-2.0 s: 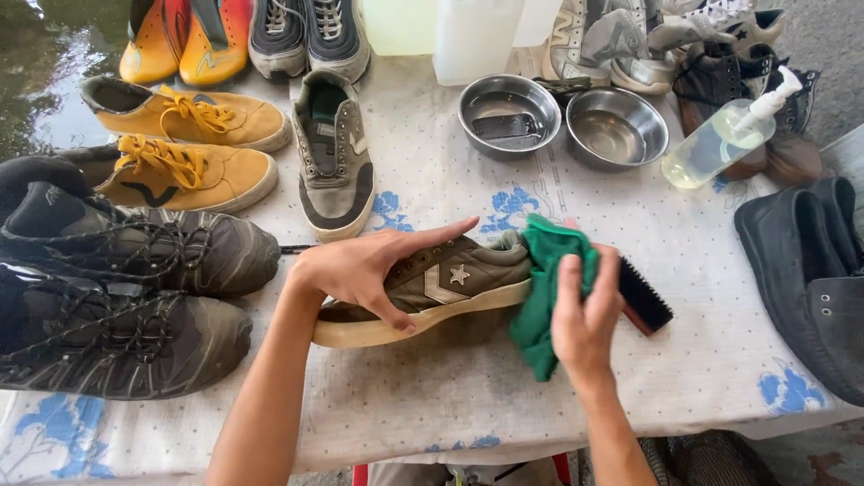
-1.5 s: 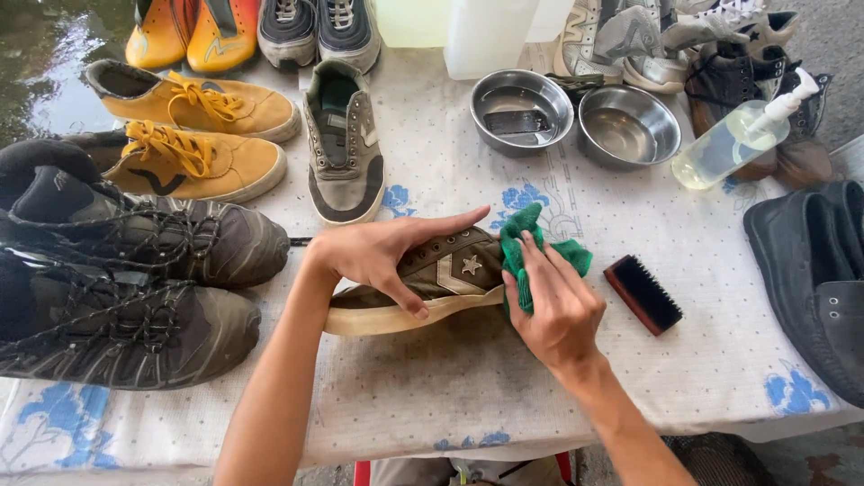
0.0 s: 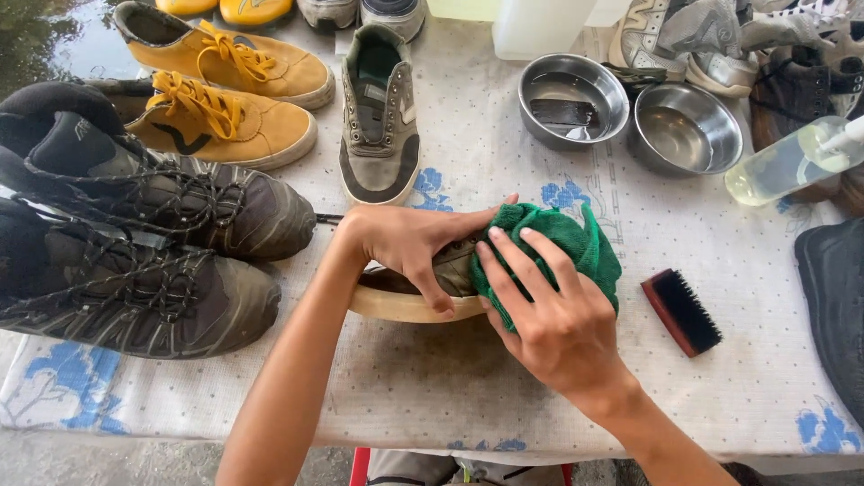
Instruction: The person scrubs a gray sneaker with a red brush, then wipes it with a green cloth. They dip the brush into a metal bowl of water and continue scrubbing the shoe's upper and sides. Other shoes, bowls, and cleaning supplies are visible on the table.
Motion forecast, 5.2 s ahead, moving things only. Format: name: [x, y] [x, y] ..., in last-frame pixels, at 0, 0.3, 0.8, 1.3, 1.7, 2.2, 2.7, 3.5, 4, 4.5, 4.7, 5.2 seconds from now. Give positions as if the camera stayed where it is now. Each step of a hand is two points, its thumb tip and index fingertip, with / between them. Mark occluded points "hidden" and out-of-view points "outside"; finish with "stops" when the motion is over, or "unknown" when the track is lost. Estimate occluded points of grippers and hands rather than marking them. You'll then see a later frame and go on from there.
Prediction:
gray-olive sneaker with white star: [459, 277] [457, 275] [456, 274] [460, 270] [461, 273] [459, 271] [455, 262] [460, 255] [462, 258] [465, 266] stops
green cloth: [553, 259] [543, 260] [543, 249] [556, 256] [555, 255] [560, 254] [532, 243] [552, 262] [540, 273] [572, 288] [549, 283] [615, 302]
left hand: [436, 307]/[512, 210] [450, 318]/[519, 197] [450, 312]/[494, 250] [450, 311]/[510, 200] [450, 314]/[515, 208] [445, 312]/[501, 201] [457, 295]/[494, 151] [444, 288]/[510, 215] [442, 292]/[511, 208] [447, 302]/[516, 213] [448, 304]/[516, 216] [444, 296]/[515, 216]
right hand: [487, 286]/[478, 247] [524, 306]/[494, 286] [497, 295]/[477, 276] [540, 275]/[514, 263] [546, 282]/[513, 277] [580, 274]/[528, 275] [497, 296]/[497, 245] [537, 293]/[538, 264] [508, 282]/[514, 249] [554, 264]/[556, 240] [531, 271]/[508, 251] [593, 305]/[571, 284]

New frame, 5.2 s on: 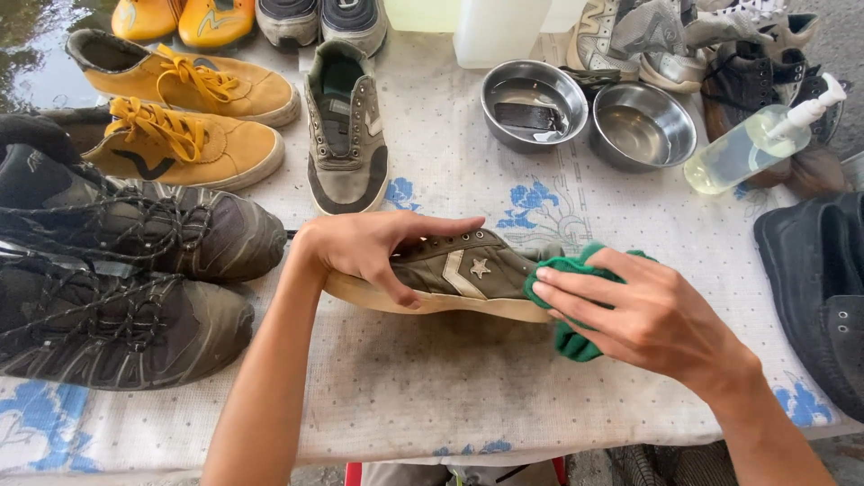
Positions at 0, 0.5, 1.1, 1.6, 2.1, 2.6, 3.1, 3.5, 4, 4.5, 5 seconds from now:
gray-olive sneaker with white star: [440, 275] [450, 262] [452, 269] [451, 266] [452, 270] [450, 270] [452, 264] [454, 262] [451, 262] [444, 256] [453, 267]
green cloth: [583, 300] [611, 297] [568, 291] [576, 299] [606, 304] [532, 293] [557, 278] [544, 283] [540, 282] [562, 232] [551, 277]
left hand: [418, 305]/[484, 221] [419, 284]/[483, 212] [418, 285]/[484, 218] [415, 282]/[481, 213] [417, 285]/[482, 217] [419, 294]/[489, 219] [420, 289]/[488, 210] [419, 296]/[488, 213] [419, 292]/[485, 212] [413, 287]/[478, 203] [419, 295]/[488, 220]
right hand: [562, 303]/[540, 285] [593, 300]/[573, 277] [551, 306]/[538, 285] [557, 310]/[538, 288] [620, 294]/[608, 274] [504, 258]/[502, 232] [544, 225]/[532, 230] [506, 232]/[529, 263] [506, 253]/[495, 213] [612, 194]/[572, 200] [528, 240]/[543, 275]

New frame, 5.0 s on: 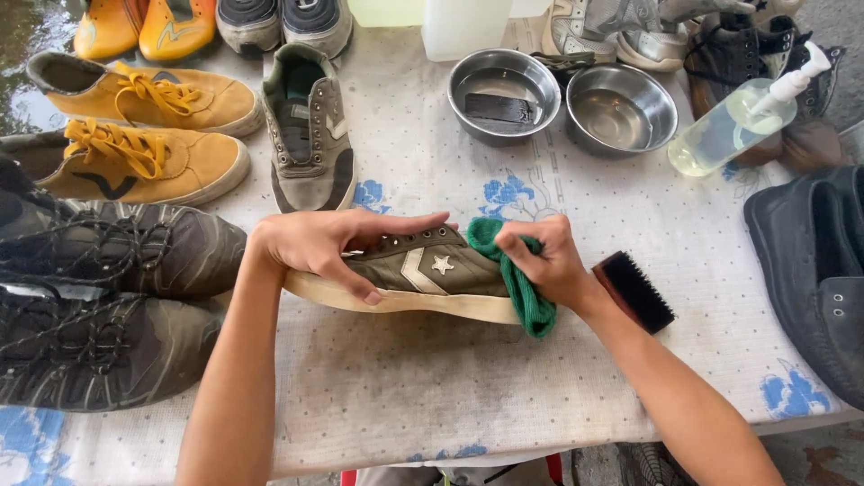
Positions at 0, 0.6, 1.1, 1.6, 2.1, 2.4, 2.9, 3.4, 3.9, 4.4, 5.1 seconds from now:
green cloth: [518, 273] [513, 286] [572, 244] [550, 316] [543, 323] [559, 315] [541, 313] [550, 322] [557, 323] [554, 323] [513, 265]
left hand: [376, 301]/[447, 219] [373, 303]/[448, 222] [366, 303]/[437, 219] [373, 305]/[443, 227] [370, 302]/[441, 223] [376, 293]/[443, 214] [376, 290]/[440, 211] [377, 293]/[444, 213] [381, 301]/[442, 221] [382, 302]/[444, 218] [385, 290]/[433, 167]
right hand: [492, 237]/[512, 271] [490, 269]/[504, 290] [617, 203]/[613, 180] [490, 322]/[489, 295] [491, 331]/[496, 306] [527, 314]/[542, 289] [499, 308]/[501, 281] [526, 327]/[547, 289] [521, 328]/[548, 297] [511, 323]/[536, 291] [429, 285]/[420, 233]

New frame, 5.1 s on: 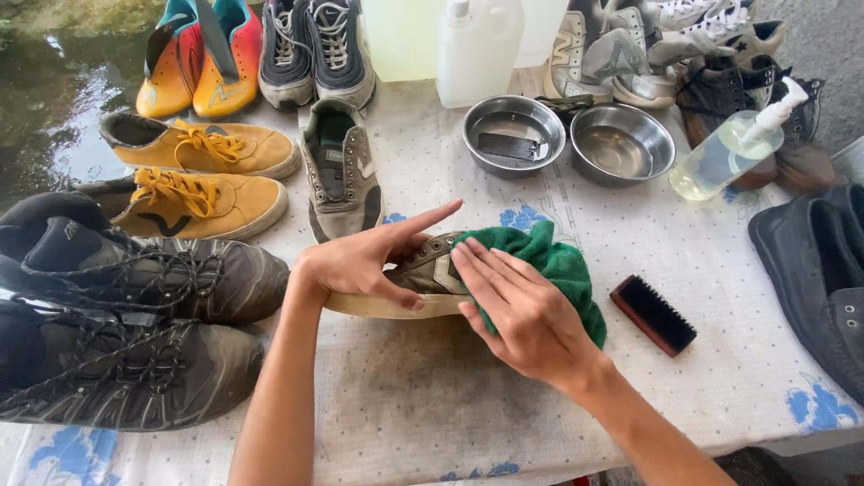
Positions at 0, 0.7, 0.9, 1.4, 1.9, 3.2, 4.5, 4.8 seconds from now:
green cloth: [537, 281] [554, 303] [556, 310] [565, 316] [586, 320] [567, 315] stops
left hand: [420, 309]/[460, 198] [418, 303]/[459, 215] [418, 305]/[461, 215] [471, 324]/[487, 209] [512, 332]/[566, 241] [514, 331]/[565, 223] stops
right hand: [461, 302]/[452, 255] [533, 303]/[526, 281] [548, 314]/[552, 284] [553, 315]/[558, 285] [593, 308]/[595, 283] [562, 308]/[550, 284] stops

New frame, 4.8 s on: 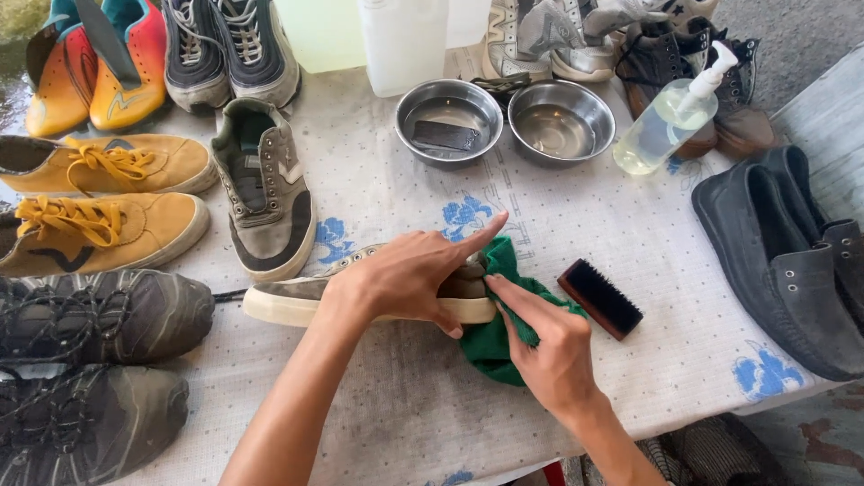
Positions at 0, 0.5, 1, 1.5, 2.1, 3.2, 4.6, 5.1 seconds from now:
gray-olive sneaker with white star: [370, 290] [375, 288] [374, 290] [376, 280] [371, 283] [404, 310] [435, 290] [437, 290]
green cloth: [510, 317] [513, 324] [510, 328] [511, 336] [500, 338] [518, 339] [501, 349] [509, 356]
left hand: [456, 336]/[505, 215] [455, 341]/[508, 219] [451, 349]/[507, 216] [453, 335]/[507, 203] [456, 330]/[491, 195] [480, 271]/[513, 180] [477, 219]/[476, 152] [483, 221]/[482, 155]
right hand: [501, 310]/[491, 278] [504, 310]/[500, 288] [521, 297]/[517, 273] [523, 335]/[508, 299] [490, 319]/[474, 283] [478, 314]/[496, 270] [443, 368]/[421, 329] [457, 313]/[469, 303]

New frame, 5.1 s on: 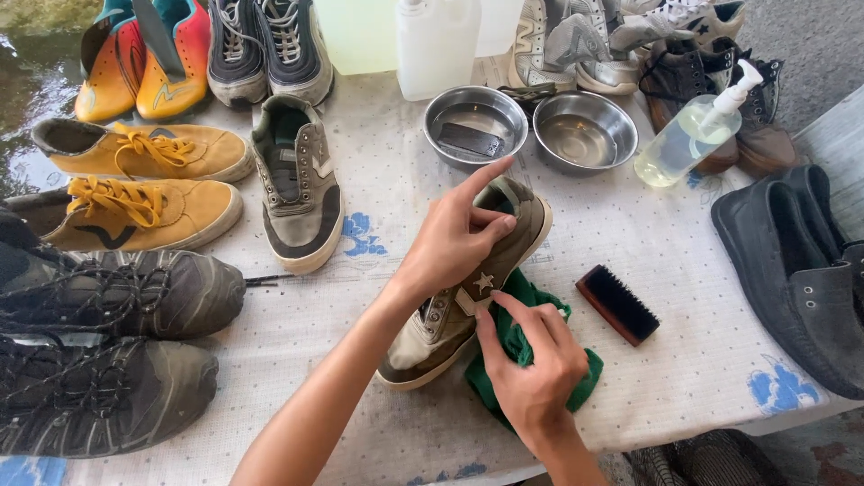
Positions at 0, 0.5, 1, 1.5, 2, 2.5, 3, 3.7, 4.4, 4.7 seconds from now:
gray-olive sneaker with white star: [463, 283] [462, 284] [461, 283] [466, 292] [466, 296] [405, 277] [399, 305] [390, 278] [405, 287] [415, 290]
green cloth: [532, 348] [528, 346] [526, 354] [541, 363] [541, 363] [541, 363] [541, 345] [689, 247] stops
red brush with black bristles: [617, 304] [617, 304] [617, 304] [617, 304] [617, 304] [617, 304] [617, 304] [617, 304] [626, 263] [615, 153]
left hand: [511, 219]/[513, 156] [509, 219]/[508, 156] [502, 216]/[505, 152] [512, 237]/[518, 167] [461, 308]/[454, 203] [396, 256]/[395, 180] [411, 288]/[420, 210] [390, 315]/[393, 184] [373, 324]/[330, 217] [373, 328]/[353, 227]
right hand: [483, 305]/[495, 296] [483, 293]/[485, 296] [543, 290]/[541, 297] [535, 270]/[578, 211] [522, 282]/[550, 212] [472, 271]/[504, 192] [555, 359]/[530, 323] [625, 328]/[649, 273] [633, 281]/[642, 251] [627, 152]/[631, 114]

